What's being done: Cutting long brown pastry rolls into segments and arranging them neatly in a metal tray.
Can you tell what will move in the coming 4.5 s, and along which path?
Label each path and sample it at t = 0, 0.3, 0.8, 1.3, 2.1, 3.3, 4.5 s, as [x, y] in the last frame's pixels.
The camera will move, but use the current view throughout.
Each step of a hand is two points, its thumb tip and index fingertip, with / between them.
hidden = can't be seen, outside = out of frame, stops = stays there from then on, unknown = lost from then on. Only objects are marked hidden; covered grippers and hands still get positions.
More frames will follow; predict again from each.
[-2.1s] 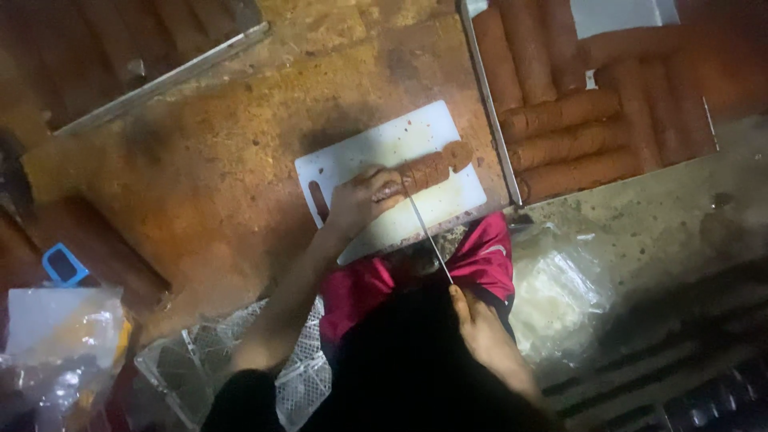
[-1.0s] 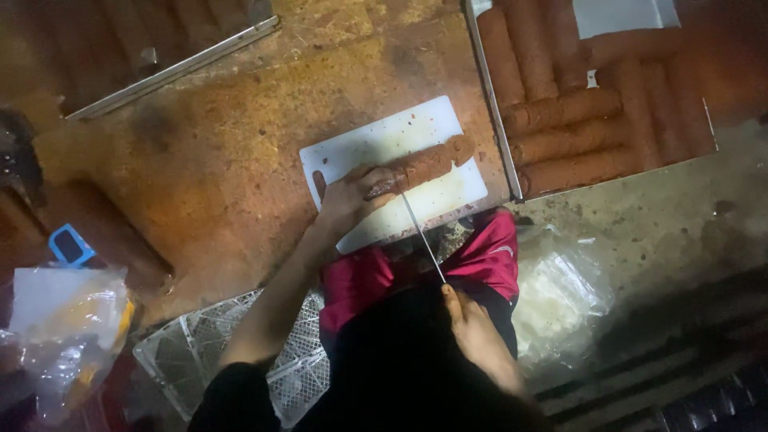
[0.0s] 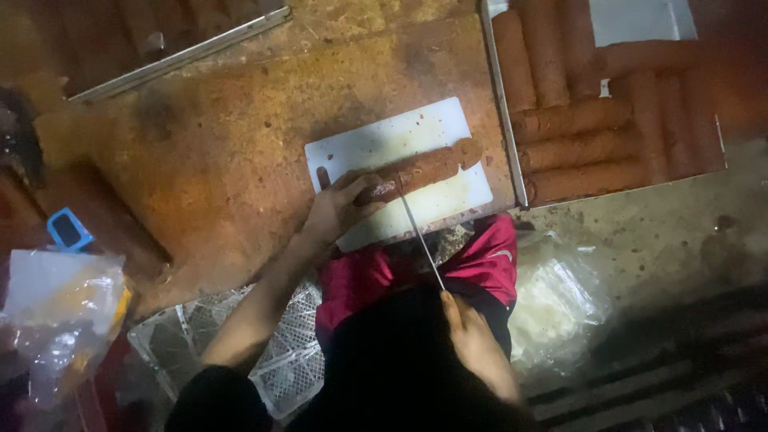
white-handled knife: [424, 244] [397, 216] [408, 247] [395, 232] [459, 246] [462, 92] [462, 92]
brown pastry roll: [415, 174] [413, 177] [413, 177] [413, 174] [415, 174] [403, 179] [650, 63]
left hand: [381, 207]/[378, 179] [380, 204]/[379, 181] [378, 207]/[373, 184] [369, 212]/[368, 190] [370, 207]/[366, 166] [387, 201]/[371, 154] [517, 18]/outside
right hand: [448, 300]/[445, 300] [414, 247]/[411, 257] [432, 292]/[427, 287] [411, 264]/[411, 266] [470, 299]/[464, 318] [439, 181]/[441, 144] [700, 60]/outside

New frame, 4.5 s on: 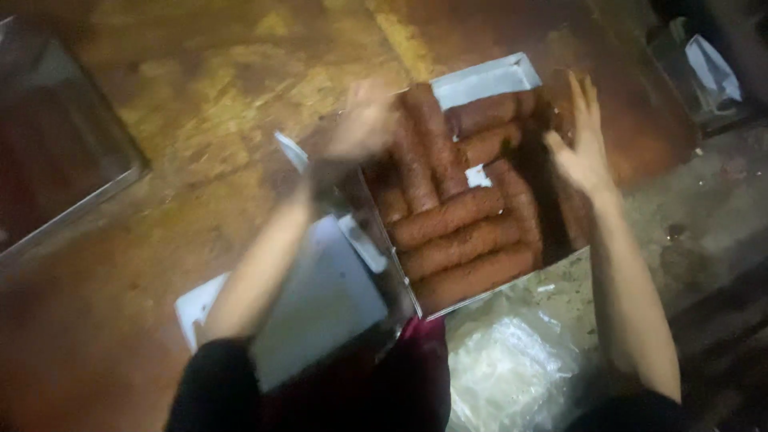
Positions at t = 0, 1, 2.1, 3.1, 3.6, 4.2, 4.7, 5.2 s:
white-handled knife: [336, 210] [336, 210] [336, 210] [328, 205] [343, 213] [354, 315] [349, 326] [358, 338]
brown pastry roll: hidden outside [266, 348] [268, 333] [257, 349] [258, 348] [265, 337] [267, 348]
left hand: [378, 119]/[388, 86] [53, 358]/outside [287, 327]/[286, 278] [314, 312]/[285, 281] [309, 318]/[291, 284] [321, 308]/[318, 289] [325, 305]/[319, 281] [323, 314]/[325, 292]
right hand: [549, 140]/[572, 81] [287, 418]/[273, 396] [596, 405]/[578, 387] [357, 238]/[346, 221] [352, 237]/[361, 224] [379, 349]/[382, 345] [372, 359]/[376, 356] [376, 369]/[379, 364]

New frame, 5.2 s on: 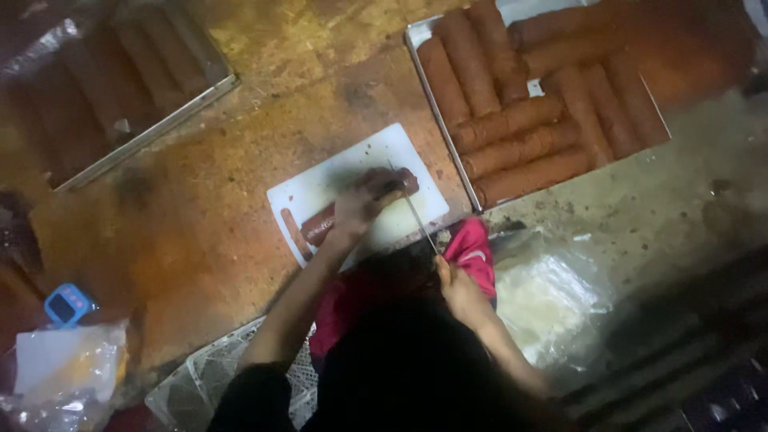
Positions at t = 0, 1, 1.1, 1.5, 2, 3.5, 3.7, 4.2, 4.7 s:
white-handled knife: [422, 228] [412, 226] [395, 202] [412, 232] [400, 230] [352, 181] [365, 195] [387, 250] [338, 186]
brown pastry roll: [360, 206] [356, 197] [357, 197] [356, 196] [351, 199] [350, 192] [352, 191] [350, 197] [349, 197]
left hand: [397, 195]/[399, 178] [386, 195]/[381, 176] [386, 195]/[381, 176] [384, 192]/[377, 174] [374, 203]/[370, 183] [359, 206]/[354, 185] [359, 204]/[354, 188] [347, 215]/[344, 194] [350, 216]/[350, 201]
right hand: [437, 256]/[435, 260] [431, 257]/[434, 262] [415, 227]/[411, 227] [433, 274]/[427, 251] [427, 269]/[429, 272] [375, 207]/[379, 223] [387, 225]/[386, 227] [412, 282]/[413, 291] [363, 213]/[368, 238]

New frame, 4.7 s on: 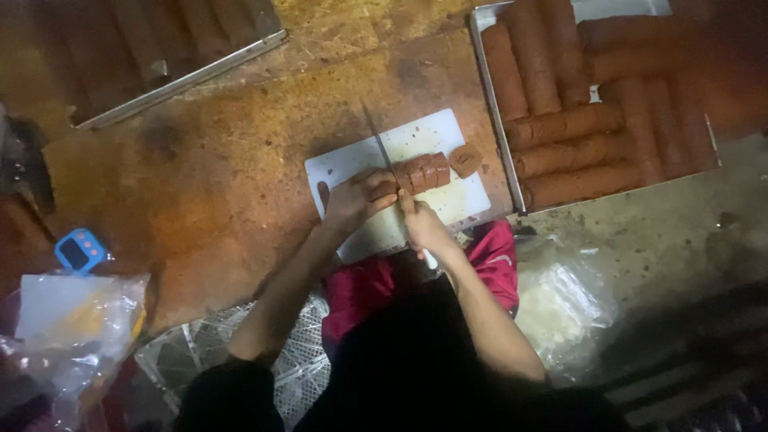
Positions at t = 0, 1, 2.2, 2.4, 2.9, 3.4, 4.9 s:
white-handled knife: [391, 168] [393, 198] [370, 185] [380, 205] [394, 248] [362, 192] [471, 91]
left hand: [395, 201]/[396, 186] [383, 204]/[384, 193] [372, 208]/[370, 192] [372, 202]/[366, 183] [360, 220]/[356, 201] [358, 215]/[354, 198] [377, 219]/[357, 178]
right hand: [409, 200]/[405, 226] [406, 219]/[401, 240] [388, 219]/[383, 240] [398, 243]/[398, 262] [421, 286]/[425, 319] [378, 225]/[378, 238] [450, 188]/[445, 142]

